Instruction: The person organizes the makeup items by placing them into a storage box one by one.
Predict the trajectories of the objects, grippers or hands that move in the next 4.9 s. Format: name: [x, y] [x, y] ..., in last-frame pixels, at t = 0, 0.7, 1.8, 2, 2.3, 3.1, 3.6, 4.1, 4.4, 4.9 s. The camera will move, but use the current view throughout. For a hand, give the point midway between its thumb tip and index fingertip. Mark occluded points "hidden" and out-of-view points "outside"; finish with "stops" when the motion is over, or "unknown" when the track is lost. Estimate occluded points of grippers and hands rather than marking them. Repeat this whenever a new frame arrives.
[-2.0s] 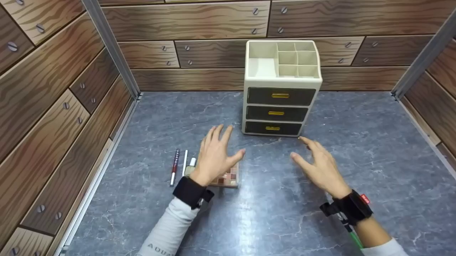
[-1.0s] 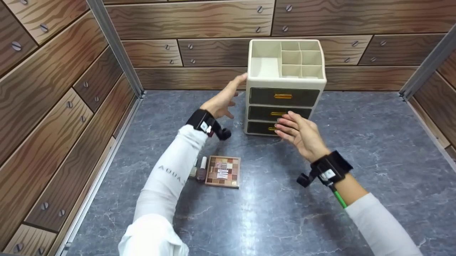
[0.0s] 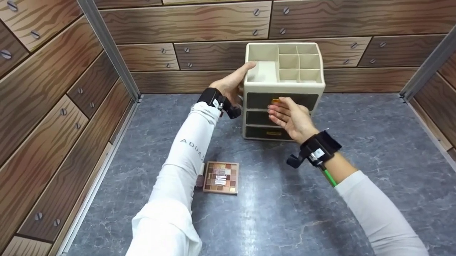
smoky translucent drawer with gold handle: [281, 100] [282, 108] [285, 123] stops
left hand: [261, 82] [259, 85] [259, 82] [259, 82] [259, 82] [237, 92] [198, 138] [182, 172] [181, 179] [180, 178]
right hand: [282, 104] [283, 115] [286, 137] [286, 138] stops

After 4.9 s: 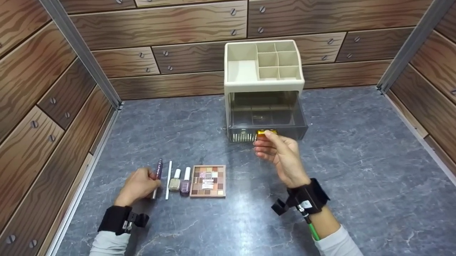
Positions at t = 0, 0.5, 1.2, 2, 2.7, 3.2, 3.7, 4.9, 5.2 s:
red makeup pencil with white tip: [157, 178] [163, 163] [200, 126] [248, 106] [273, 106] [278, 113] [283, 117] [269, 113] [269, 113]
left hand: [166, 184] [174, 168] [210, 132] [255, 112] [277, 111] [284, 119] [285, 122] [220, 105] [189, 124]

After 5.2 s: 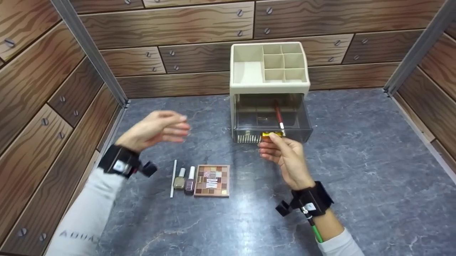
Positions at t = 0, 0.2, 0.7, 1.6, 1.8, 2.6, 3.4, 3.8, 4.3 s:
white makeup pencil: [173, 178] [173, 178] [173, 178] [168, 178] [167, 178] [168, 154] [178, 119] [203, 110] [231, 109]
left hand: [195, 124] [183, 140] [182, 168] [179, 176] [178, 175] [178, 153] [191, 118] [215, 108] [243, 108]

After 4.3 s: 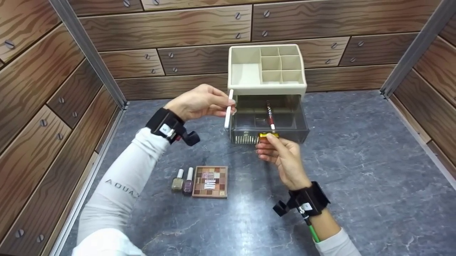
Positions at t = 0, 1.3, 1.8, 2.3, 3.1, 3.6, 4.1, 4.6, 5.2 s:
smoky translucent drawer with gold handle: [269, 125] [270, 125] [270, 126] [270, 127] [270, 125] [269, 126] [270, 126] [268, 119] [269, 114]
white makeup pencil: [229, 109] [261, 116] [264, 117] [265, 118] [263, 112] stops
left hand: [241, 109] [270, 116] [274, 119] [271, 122] [266, 78] [235, 69] [246, 82] stops
right hand: [271, 141] [271, 141] [271, 141] [271, 141] [271, 141] [271, 141] [272, 141] [270, 131] [270, 122]

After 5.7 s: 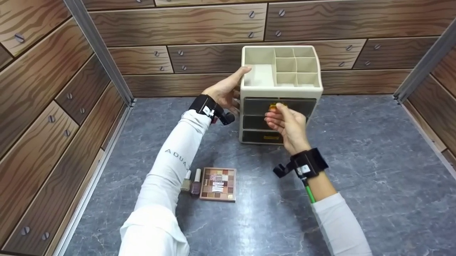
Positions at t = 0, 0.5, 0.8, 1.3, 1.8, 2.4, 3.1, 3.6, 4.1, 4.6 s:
smoky translucent drawer with gold handle: [267, 123] [267, 123] [267, 123] [274, 122] [275, 127] [277, 138] [278, 145] stops
left hand: [256, 86] [257, 86] [256, 86] [256, 86] [256, 86] [256, 86] [256, 86] [240, 99] [212, 142] [195, 177]
right hand: [280, 111] [279, 113] [277, 126] [278, 125] [279, 133] [280, 147] [280, 159] stops

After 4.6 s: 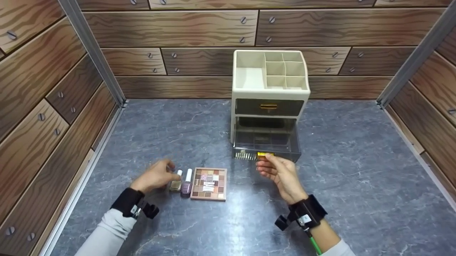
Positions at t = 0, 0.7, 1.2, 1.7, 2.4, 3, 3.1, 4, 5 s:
olive green nail polish bottle: [176, 183] [178, 180] [177, 175] [183, 155] [217, 138] [234, 131] [237, 130] [266, 133] [273, 141]
left hand: [186, 177] [186, 185] [187, 177] [194, 159] [224, 142] [240, 133] [243, 132] [271, 134] [278, 142]

